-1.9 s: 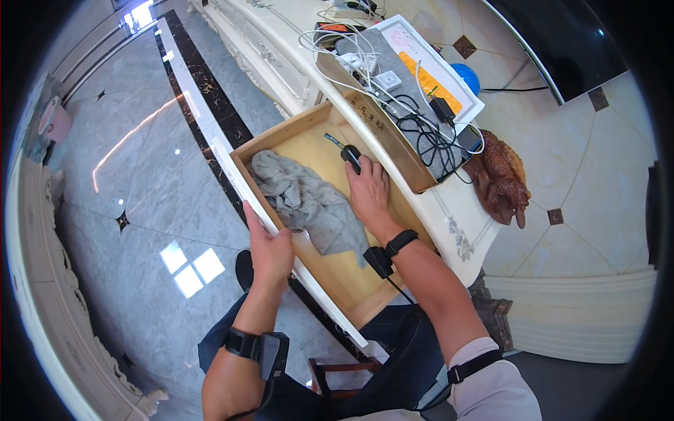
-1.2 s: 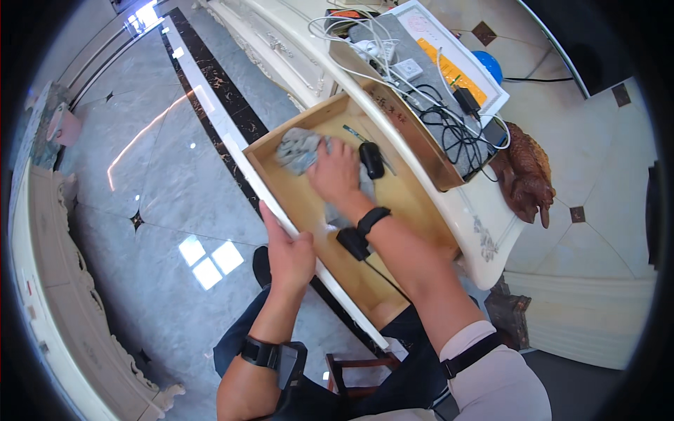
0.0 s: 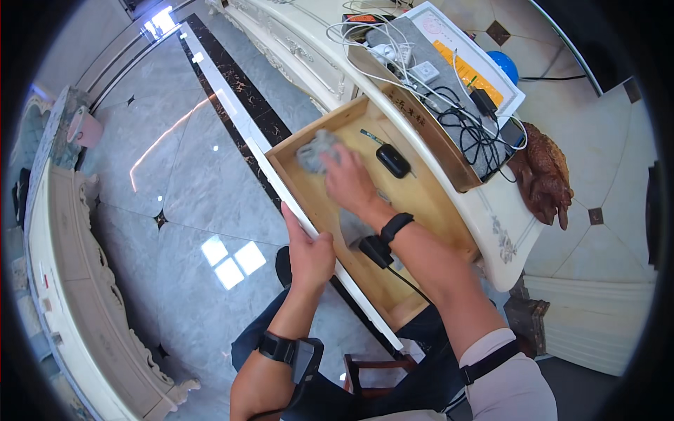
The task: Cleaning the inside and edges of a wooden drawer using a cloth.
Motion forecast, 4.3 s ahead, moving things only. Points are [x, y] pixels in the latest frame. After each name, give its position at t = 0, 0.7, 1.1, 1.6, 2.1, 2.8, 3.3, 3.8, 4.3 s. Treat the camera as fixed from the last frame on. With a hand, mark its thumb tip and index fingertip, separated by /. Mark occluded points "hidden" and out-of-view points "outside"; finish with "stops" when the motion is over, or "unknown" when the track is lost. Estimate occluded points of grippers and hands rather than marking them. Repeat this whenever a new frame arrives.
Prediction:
gray cloth: [321, 160] [326, 171] [324, 182] [334, 174] [313, 192] [396, 246] [389, 267] [330, 163] [323, 192]
left hand: [327, 235]/[290, 206] [322, 239]/[282, 206] [319, 241]/[277, 209] [317, 242]/[275, 209] [325, 238]/[284, 204] [317, 231]/[283, 200] [315, 215]/[274, 198] [322, 232]/[279, 197] [315, 235]/[273, 201]
right hand: [328, 177]/[320, 153] [333, 144]/[313, 122] [325, 153]/[303, 125] [340, 145]/[334, 107] [321, 201]/[319, 165] [376, 286]/[377, 275] [397, 255]/[394, 244] [265, 150]/[255, 140] [321, 141]/[303, 126]

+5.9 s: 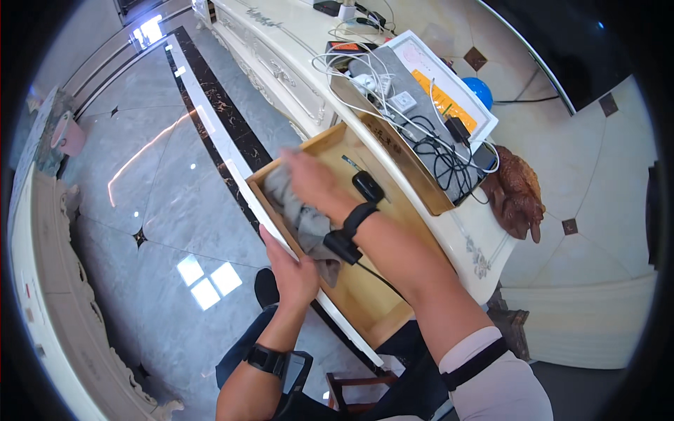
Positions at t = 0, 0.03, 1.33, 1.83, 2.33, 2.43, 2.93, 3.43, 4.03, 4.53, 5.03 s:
gray cloth: [303, 216] [309, 206] [314, 210] [313, 195] [315, 187] [315, 190] [319, 186] [340, 232] [323, 192] [353, 262] [345, 219]
left hand: [300, 258]/[259, 226] [302, 258]/[261, 226] [305, 259]/[264, 227] [302, 260]/[262, 224] [299, 259]/[260, 220] [299, 256]/[260, 217] [299, 260]/[263, 219] [304, 262]/[269, 216] [301, 261]/[267, 217] [285, 228]/[265, 215] [281, 230]/[275, 221]
right hand: [297, 177]/[284, 156] [307, 168]/[298, 147] [290, 172]/[280, 152] [283, 222]/[262, 200] [274, 212]/[251, 185] [283, 218]/[259, 197] [246, 172]/[246, 164] [328, 277]/[314, 272] [260, 191]/[248, 185] [359, 320]/[349, 318] [269, 204]/[265, 196]

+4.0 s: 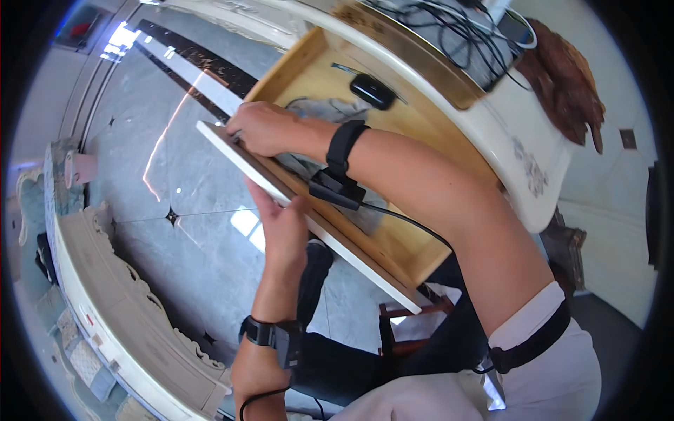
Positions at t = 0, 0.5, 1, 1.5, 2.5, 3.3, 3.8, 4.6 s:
gray cloth: [321, 113] [371, 188] [355, 137] [356, 169] [390, 214] [388, 215] [387, 213] [324, 134]
left hand: [303, 201]/[257, 161] [275, 169]/[258, 160] [272, 173]/[269, 163] [264, 170]/[270, 163] [257, 170]/[271, 164] [260, 172]/[274, 166] [262, 170]/[270, 161] [248, 185]/[274, 167]
right hand: [247, 135]/[234, 134] [389, 258]/[377, 257] [257, 146]/[252, 140] [345, 226]/[334, 224] [412, 289]/[412, 293] [407, 287]/[398, 286] [404, 283]/[396, 280] [242, 144]/[232, 143]

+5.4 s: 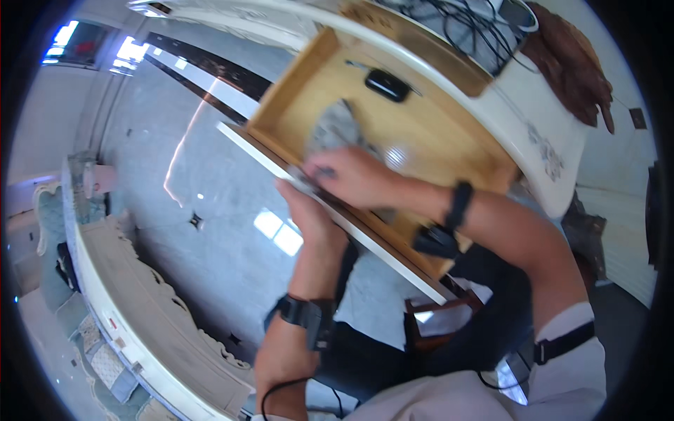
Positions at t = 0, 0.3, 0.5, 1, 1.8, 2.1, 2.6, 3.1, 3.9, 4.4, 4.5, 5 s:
gray cloth: [339, 134] [329, 117] [351, 163] [402, 193] [422, 218] [422, 214] [458, 217] [432, 218] [421, 210] [409, 215] [404, 208] [320, 172]
left hand: [278, 180]/[306, 159] [263, 179]/[290, 157] [266, 175]/[295, 154] [264, 165]/[283, 150] [273, 149]/[289, 141] [268, 156]/[288, 146] [429, 223]/[397, 156] [412, 190]/[428, 201] [275, 160]/[292, 152] [267, 175]/[291, 158] [271, 174]/[299, 157] [283, 177]/[316, 156]
right hand: [319, 178]/[309, 176] [276, 156]/[265, 153] [368, 226]/[354, 219] [385, 242]/[371, 237] [433, 281]/[422, 274] [429, 276]/[418, 267] [486, 224]/[466, 178] [444, 196]/[433, 167] [366, 223]/[371, 223] [398, 254]/[401, 259] [365, 235]/[375, 242] [219, 124]/[237, 139]

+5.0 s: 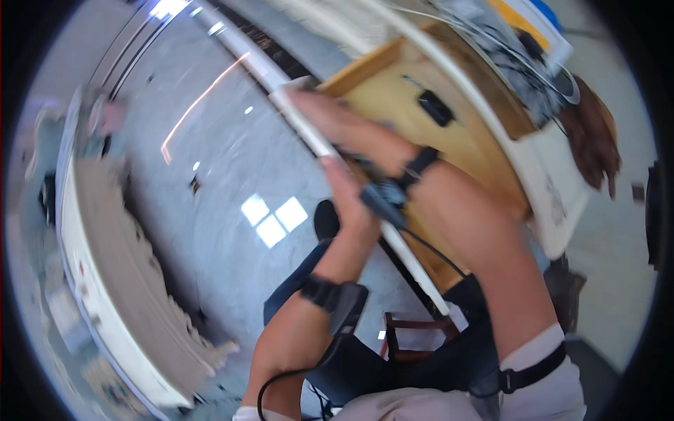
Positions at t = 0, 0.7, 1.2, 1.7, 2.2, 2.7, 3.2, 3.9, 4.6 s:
gray cloth: [363, 168] hidden hidden hidden hidden [392, 82] [435, 223] [345, 122] [359, 137]
left hand: [325, 161]/[360, 152] [382, 125]/[346, 139] [391, 119]/[352, 133] [392, 118]/[354, 132] [390, 120]/[352, 137] [377, 121]/[351, 137] [359, 150]/[339, 149] [347, 161]/[329, 144] [345, 161]/[328, 146]
right hand: [287, 89]/[289, 110] [447, 213]/[441, 198] [469, 200]/[455, 187] [469, 189]/[459, 189] [478, 262]/[475, 244] [447, 124]/[445, 125] [443, 273]/[436, 269] [331, 129]/[323, 118] [347, 130]/[333, 121]

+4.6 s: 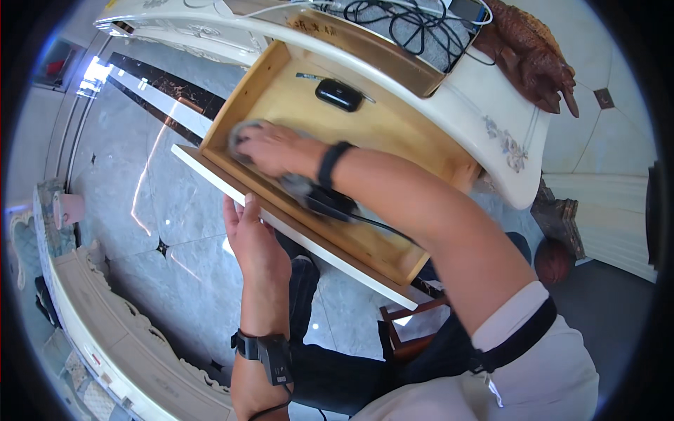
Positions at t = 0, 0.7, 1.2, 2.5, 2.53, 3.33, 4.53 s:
gray cloth: [272, 158] [402, 195] [370, 222] [348, 176] [346, 175] [341, 177] [323, 173]
left hand: [251, 195]/[237, 184] [245, 193]/[232, 181] [354, 239]/[318, 179] [426, 193]/[440, 166] [424, 194]/[438, 167] [420, 185]/[425, 159] [405, 168]/[419, 147]
right hand: [257, 156]/[242, 154] [384, 253]/[374, 249] [404, 197]/[380, 212] [442, 198]/[440, 205] [442, 199]/[440, 205] [438, 205]/[441, 210] [438, 206]/[436, 206]

